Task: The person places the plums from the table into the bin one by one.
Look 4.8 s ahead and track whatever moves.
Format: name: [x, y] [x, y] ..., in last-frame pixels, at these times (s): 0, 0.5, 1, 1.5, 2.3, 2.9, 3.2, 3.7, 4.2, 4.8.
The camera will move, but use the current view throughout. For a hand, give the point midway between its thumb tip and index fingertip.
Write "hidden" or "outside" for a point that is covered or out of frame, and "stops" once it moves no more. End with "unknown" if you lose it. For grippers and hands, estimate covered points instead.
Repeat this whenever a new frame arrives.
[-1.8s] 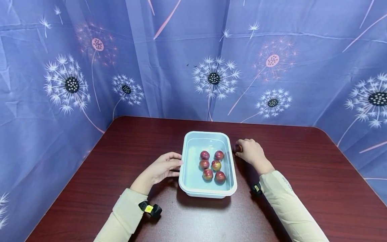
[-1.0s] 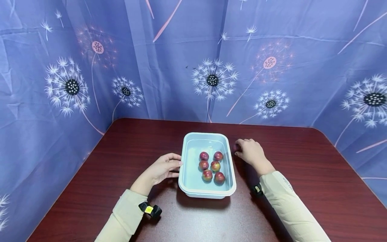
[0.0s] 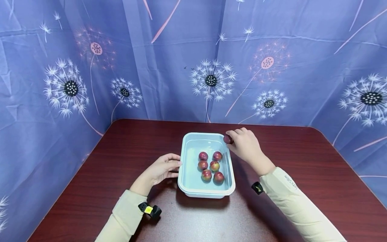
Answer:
dark red plum: [228, 139] [218, 141] [206, 149] [197, 157] [190, 166] stops
right hand: [230, 139] [219, 142] [206, 150] [199, 158] [196, 163] [200, 157] [208, 147] [225, 137] [237, 135] [250, 138]

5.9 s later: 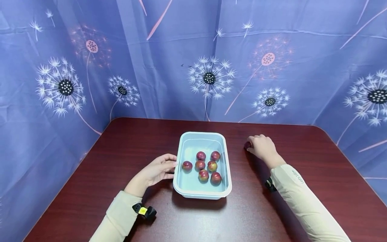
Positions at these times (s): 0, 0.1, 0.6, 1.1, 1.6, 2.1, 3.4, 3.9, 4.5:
dark red plum: [248, 145] [248, 145] [248, 146] [248, 147] [245, 141] [238, 135] [199, 162] [195, 170] [194, 171]
right hand: [251, 146] [251, 146] [251, 147] [251, 147] [248, 141] [240, 136] [202, 163] [198, 172] [198, 172]

